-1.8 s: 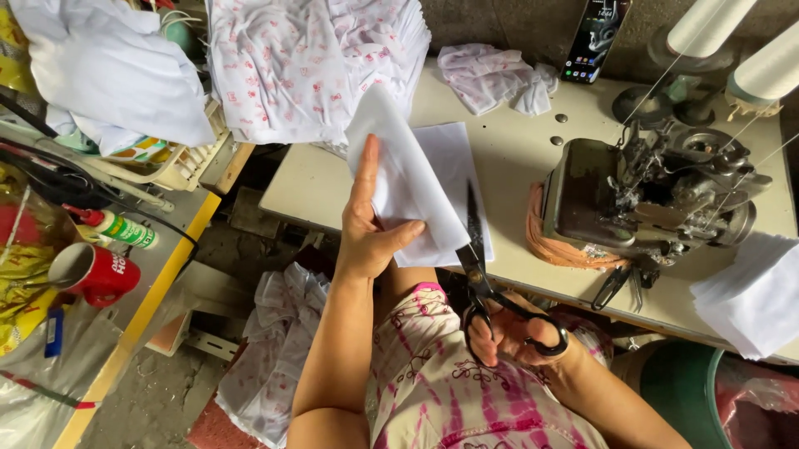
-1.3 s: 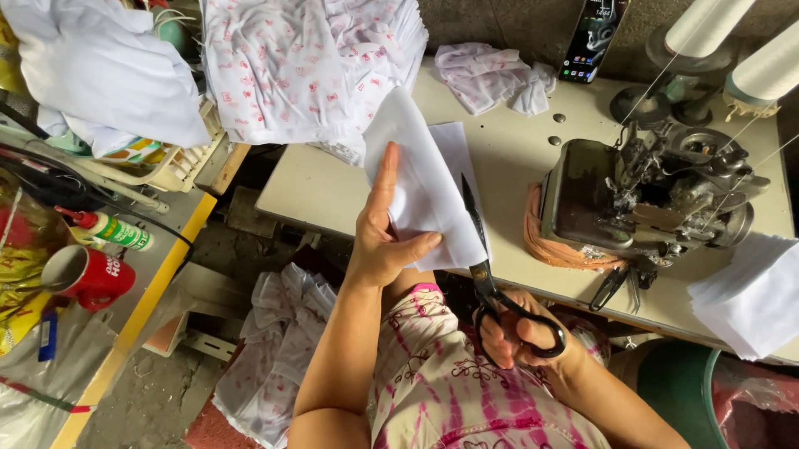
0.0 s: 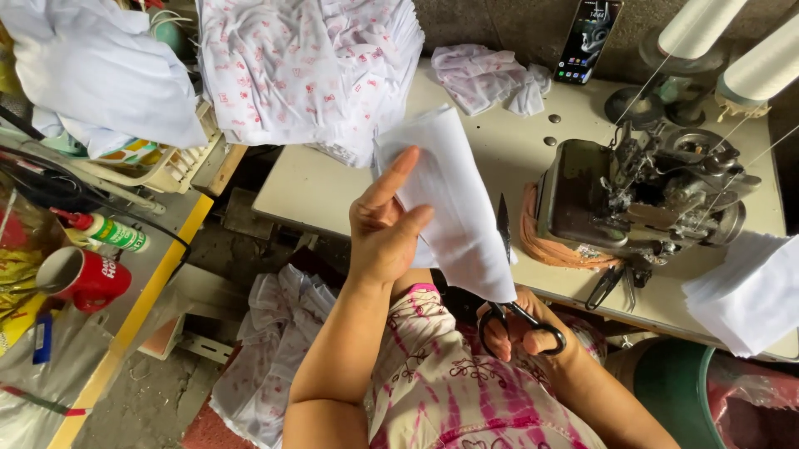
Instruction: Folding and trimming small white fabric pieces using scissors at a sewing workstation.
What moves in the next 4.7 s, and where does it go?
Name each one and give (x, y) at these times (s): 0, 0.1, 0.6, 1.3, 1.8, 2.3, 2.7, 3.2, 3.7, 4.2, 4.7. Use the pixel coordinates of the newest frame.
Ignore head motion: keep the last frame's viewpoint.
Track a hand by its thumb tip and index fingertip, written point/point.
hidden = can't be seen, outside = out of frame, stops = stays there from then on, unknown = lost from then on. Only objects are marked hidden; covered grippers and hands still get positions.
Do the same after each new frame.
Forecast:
black scissors: (509, 297) (516, 311) (522, 305) (532, 317) (541, 325) (532, 304) (540, 233) (498, 167) (504, 174) stops
folded white fabric bundle: (454, 206) (458, 205) (465, 214) (480, 238) (489, 257) (481, 262) (473, 248) (457, 249) (553, 305) (655, 313) outside
left hand: (428, 211)/(405, 159) (444, 219)/(421, 158) (452, 228)/(427, 161) (455, 232)/(449, 202) (472, 257)/(476, 235) (464, 262)/(466, 232) (465, 241)/(473, 250) (457, 238)/(468, 232) (544, 315)/(554, 257) (593, 354)/(615, 349) (756, 343)/(780, 325)
right hand: (531, 344)/(477, 315) (535, 353)/(480, 320) (527, 346)/(510, 349) (519, 344)/(493, 345) (533, 361)/(487, 267) (526, 362)/(508, 349) (533, 277)/(525, 300) (483, 187)/(504, 182) (594, 257)/(535, 286) (668, 291)/(660, 291) outside

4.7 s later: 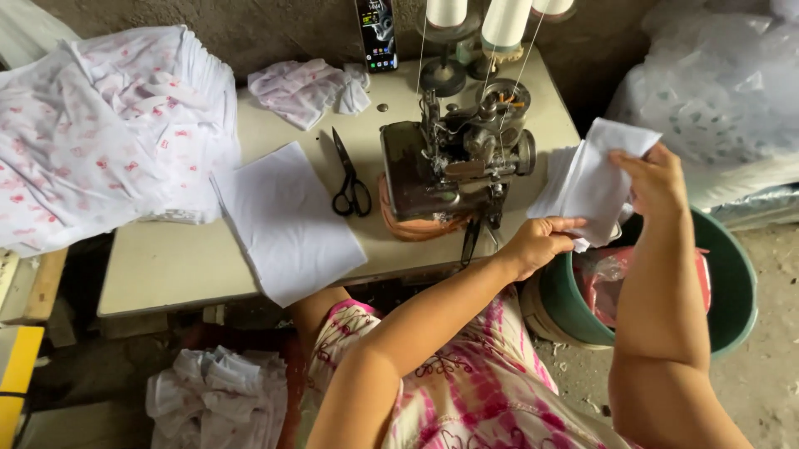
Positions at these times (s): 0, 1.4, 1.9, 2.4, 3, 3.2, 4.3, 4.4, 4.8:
folded white fabric bundle: (602, 181) (531, 212) stops
left hand: (572, 247)/(584, 224) (323, 241)/(304, 226) (311, 251)/(275, 236) (322, 260)/(287, 240) (344, 270)/(341, 269) (341, 270)/(339, 269) (320, 259)/(309, 259) (314, 261)/(305, 262) (315, 258)/(307, 245)

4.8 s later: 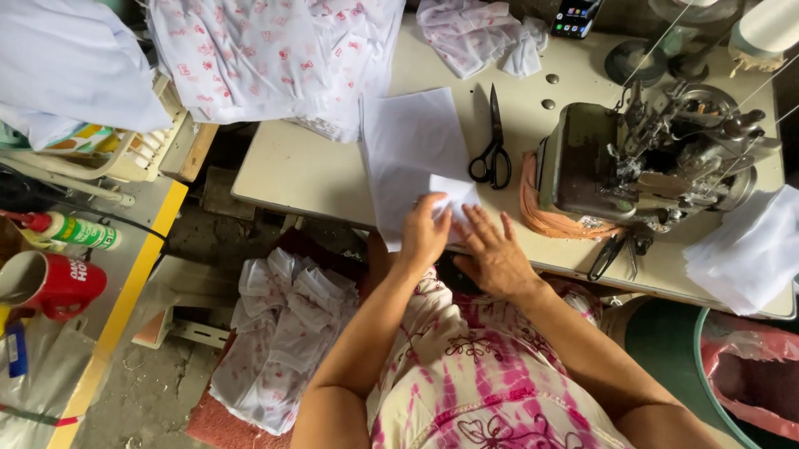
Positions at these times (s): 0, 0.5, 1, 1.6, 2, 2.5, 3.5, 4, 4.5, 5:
white fabric piece: (418, 162) (393, 63) (438, 276) (441, 178) (426, 222) (427, 209) (420, 209) (330, 219) (288, 177) (279, 203)
white fabric piece: hidden (407, 139) (407, 139) (407, 139) (407, 139) (407, 139) (407, 139) (407, 139) (407, 139) (424, 182)
left hand: (445, 211)/(444, 196) (381, 47)/(415, 39) (438, 223)/(432, 156) (387, 209)/(385, 199) (398, 232)/(388, 235) (388, 190)/(379, 197) (382, 200)/(384, 183) (321, 218)/(313, 210) (316, 206)/(266, 204) (413, 261)/(391, 251)
right hand: (456, 259)/(459, 226) (467, 250)/(475, 185) (478, 179)/(480, 171) (536, 167)/(544, 158) (481, 214)/(487, 208) (458, 178)/(463, 171) (452, 184)/(446, 162) (404, 184)/(395, 163) (461, 206)/(472, 205) (471, 267)/(470, 270)

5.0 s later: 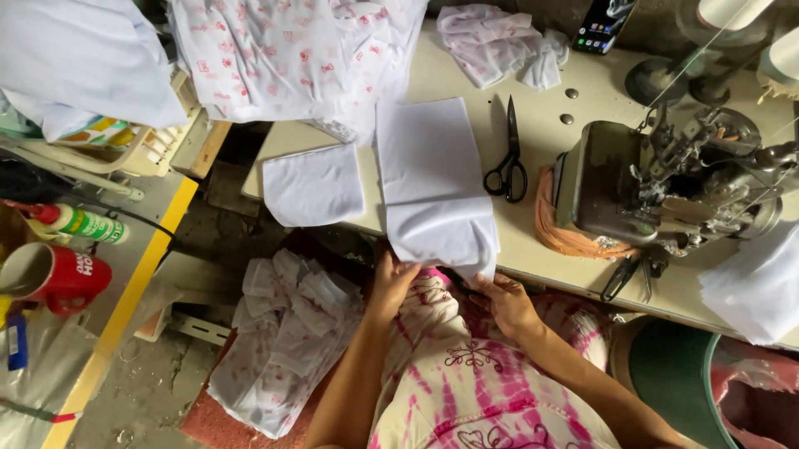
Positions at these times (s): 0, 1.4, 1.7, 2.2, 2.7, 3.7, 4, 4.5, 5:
white fabric piece: (437, 187) (423, 194) (486, 250) (438, 156) (431, 180) stops
left hand: (420, 265)/(398, 254) (412, 215)/(417, 201) (414, 156)/(399, 153) (398, 92)/(380, 106) (389, 196)/(387, 183) (411, 191)/(404, 164) (439, 183)/(420, 152) (424, 162)/(403, 145) (400, 167)/(393, 150)
right hand: (478, 274)/(476, 277) (490, 224)/(488, 218) (565, 133)/(562, 122) (494, 86)/(485, 87) (470, 204)/(462, 200) (454, 201)/(451, 179) (424, 185)/(440, 152) (439, 158)/(458, 134) (465, 147)/(469, 139)

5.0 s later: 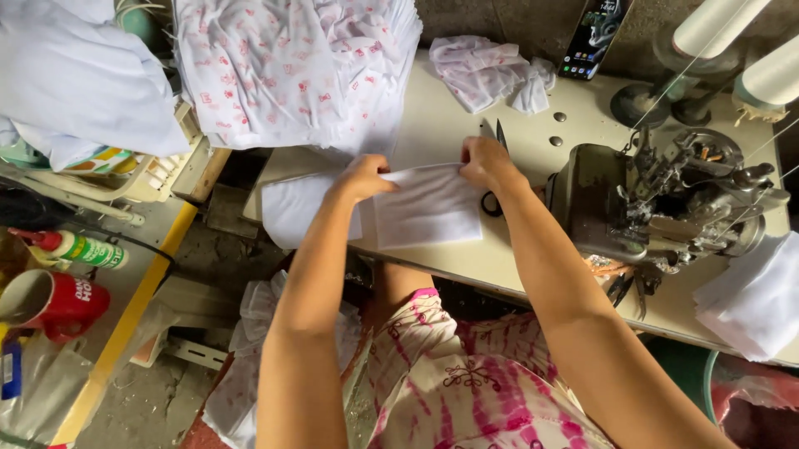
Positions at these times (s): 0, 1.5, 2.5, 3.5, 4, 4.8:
white fabric piece: (427, 206) (433, 223) (432, 225) (426, 226) (462, 233) (447, 266)
left hand: (397, 191)/(390, 175) (397, 221)/(387, 227) (441, 223)/(434, 201) (407, 226)/(393, 208) (456, 263)/(455, 258) (437, 259)/(408, 236)
right hand: (461, 171)/(464, 163) (471, 209)/(480, 215) (465, 212)/(478, 208) (445, 233)/(452, 204) (463, 227)/(458, 225) (448, 249)/(455, 213)

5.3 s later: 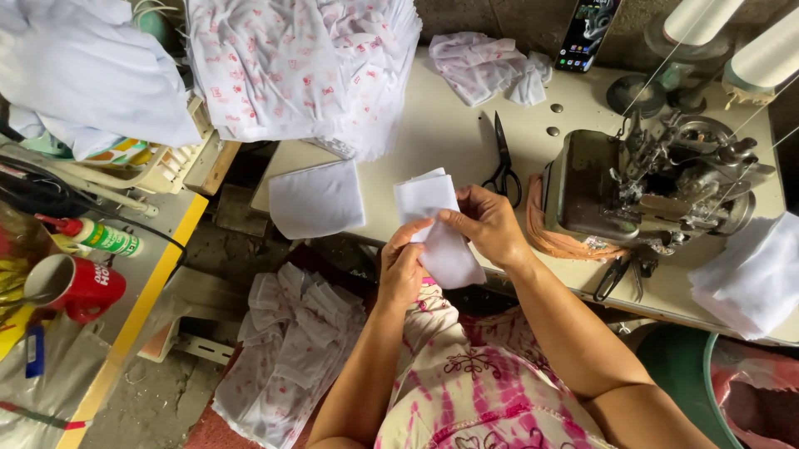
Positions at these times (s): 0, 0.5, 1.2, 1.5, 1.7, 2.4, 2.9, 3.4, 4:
black scissors: (504, 165) (504, 165) (487, 209) (556, 317) (561, 351) (596, 364) (612, 351) (600, 314) (561, 270)
white fabric piece: (438, 229) (440, 235) (412, 203) (417, 203) (430, 202) (476, 210) (476, 198) (503, 183) (493, 151)
left hand: (424, 246)/(429, 221) (435, 244)/(419, 208) (395, 204)/(373, 163) (401, 208)/(378, 161) (415, 211)/(386, 160) (466, 227)/(426, 162) (466, 211)/(431, 149) (505, 220)/(460, 137) (494, 187)/(460, 121)
right hand: (433, 214)/(442, 206) (467, 172)/(467, 182) (483, 224)/(488, 229) (638, 384)/(563, 370) (641, 418)/(570, 405) (685, 437)/(606, 418) (711, 428)/(619, 411) (683, 373)/(600, 367) (591, 314)/(576, 329)

